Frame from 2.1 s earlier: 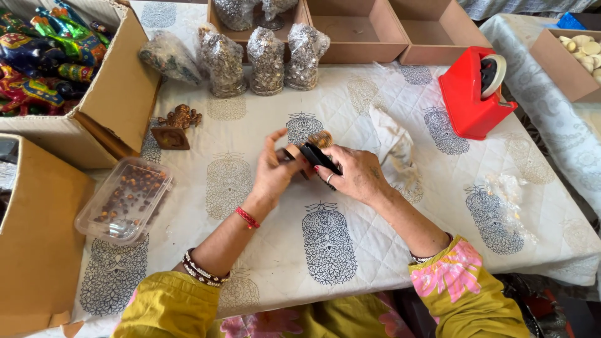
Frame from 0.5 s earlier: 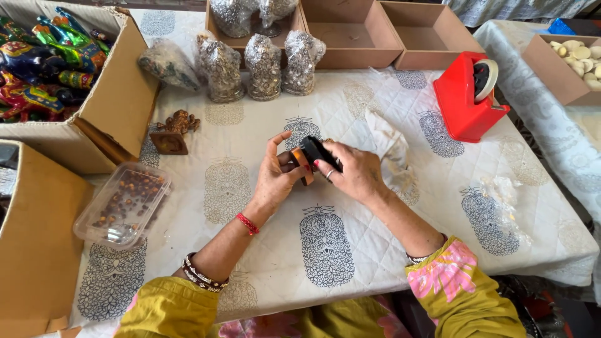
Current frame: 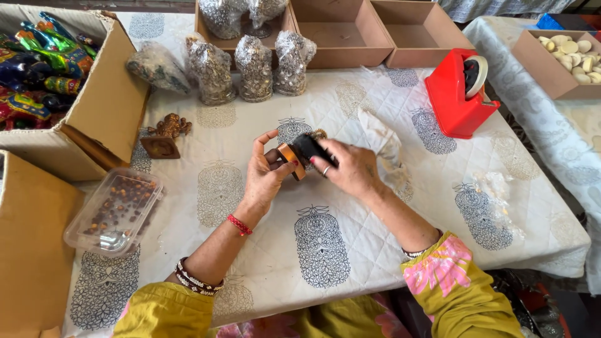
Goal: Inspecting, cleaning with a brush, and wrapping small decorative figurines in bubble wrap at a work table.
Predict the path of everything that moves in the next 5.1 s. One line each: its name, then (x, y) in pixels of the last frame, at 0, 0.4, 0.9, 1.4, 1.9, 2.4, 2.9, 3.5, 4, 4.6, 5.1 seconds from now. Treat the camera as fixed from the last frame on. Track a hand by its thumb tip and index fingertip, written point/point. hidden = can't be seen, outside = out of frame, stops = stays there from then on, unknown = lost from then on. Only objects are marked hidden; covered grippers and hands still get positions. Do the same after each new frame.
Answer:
black cleaning brush: (313, 151) (338, 128) (327, 141) (322, 146) (324, 144) (330, 134) (327, 140) (331, 138) (317, 147) (309, 154) (310, 152)
left hand: (295, 165)/(276, 133) (289, 164)/(273, 131) (280, 153)/(269, 129) (272, 144)/(262, 127) (272, 143)/(263, 126) (275, 147)/(267, 126) (285, 155)/(280, 131) (276, 152)/(270, 129) (278, 153)/(272, 129) (283, 156)/(276, 130) (284, 156)/(277, 129)
right hand: (313, 161)/(316, 142) (339, 136)/(349, 121) (335, 143)/(327, 128) (335, 148)/(322, 137) (333, 146)/(321, 136) (339, 140)/(330, 127) (336, 147)/(326, 131) (347, 145)/(333, 130) (323, 148)/(317, 134) (322, 156)/(310, 143) (323, 157)/(309, 142)

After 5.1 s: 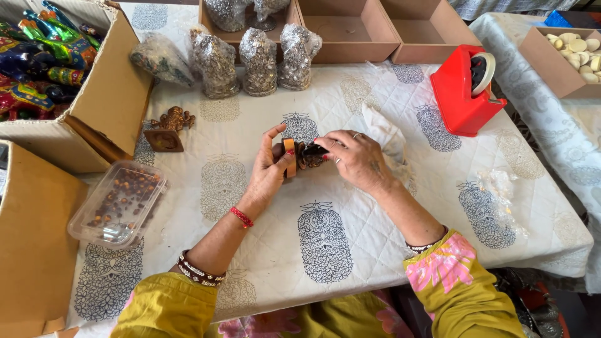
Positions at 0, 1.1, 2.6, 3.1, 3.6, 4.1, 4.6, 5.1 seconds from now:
black cleaning brush: (317, 150) (336, 146) (336, 146) (336, 146) (336, 146) (336, 146) (336, 146) (342, 138)
left hand: (291, 154)/(284, 127) (281, 150)/(277, 128) (279, 149)/(272, 129) (278, 150)/(272, 129) (279, 151)/(272, 130) (279, 150)/(272, 130) (282, 155)/(276, 131) (282, 153)/(272, 127)
right hand: (329, 155)/(317, 140) (348, 135)/(347, 121) (503, 143)/(502, 131) (497, 190)/(494, 186) (515, 192)/(511, 181) (418, 168)/(408, 150) (352, 129)/(355, 121) (347, 136)/(347, 126)

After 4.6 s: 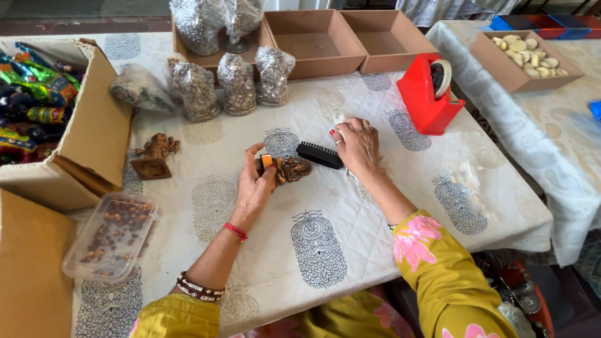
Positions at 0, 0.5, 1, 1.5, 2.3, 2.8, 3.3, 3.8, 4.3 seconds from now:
brown figurine with orange-banded base: (285, 170) (286, 167) (283, 163) (291, 166) (289, 167) (289, 167) (289, 167) (290, 165) (285, 157)
black cleaning brush: (319, 155) (325, 145) (327, 142) (311, 154) (304, 161) (305, 159) (307, 159) (309, 156) (313, 150)
left hand: (271, 168)/(262, 145) (271, 166)/(259, 142) (269, 163)/(255, 141) (275, 170)/(270, 142) (278, 169)/(272, 143) (279, 170)/(274, 144) (277, 170)/(275, 144) (279, 169)/(273, 144) (273, 164)/(263, 140)
right hand: (334, 136)/(336, 129) (330, 143)/(329, 134) (331, 152)/(330, 136) (326, 154)/(307, 147) (316, 162)/(299, 158) (322, 156)/(303, 154) (323, 155)/(304, 152) (320, 153)/(305, 149) (322, 153)/(312, 142)

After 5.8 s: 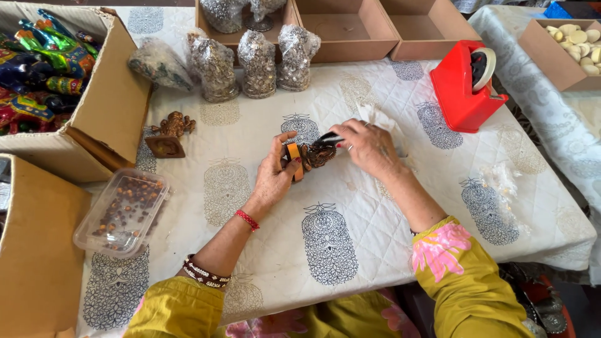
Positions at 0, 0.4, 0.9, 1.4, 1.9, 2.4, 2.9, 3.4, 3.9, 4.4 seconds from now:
black cleaning brush: (330, 140) (325, 146) (325, 147) (327, 145) (327, 143) (348, 123) (326, 143) (330, 135) (343, 126) (335, 134)
left hand: (296, 161)/(294, 133) (296, 162)/(293, 134) (295, 162)/(293, 134) (294, 161)/(291, 135) (294, 160)/(291, 133) (313, 192)/(320, 152) (315, 184)/(280, 149) (316, 189)/(284, 143) (300, 152)/(294, 151) (298, 171)/(290, 147)
right hand: (345, 142)/(333, 130) (342, 148)/(329, 136) (342, 146)/(328, 137) (344, 146)/(329, 136) (345, 145)/(331, 134) (359, 131)/(354, 113) (342, 146)/(328, 134) (336, 144)/(331, 128) (347, 136)/(348, 117) (339, 140)/(336, 122)

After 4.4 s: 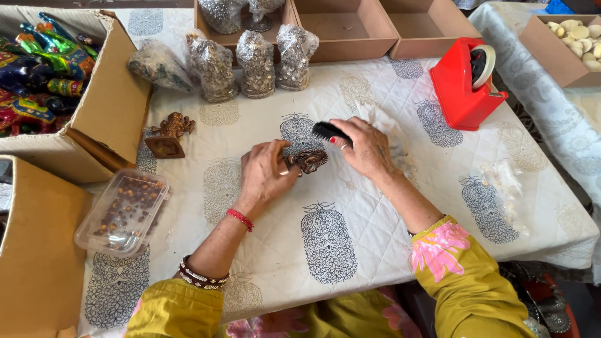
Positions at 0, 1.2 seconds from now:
black cleaning brush: (332, 132) (349, 117)
left hand: (296, 171)/(287, 147) (293, 179)/(287, 129)
right hand: (336, 139)/(332, 121) (350, 128)/(354, 106)

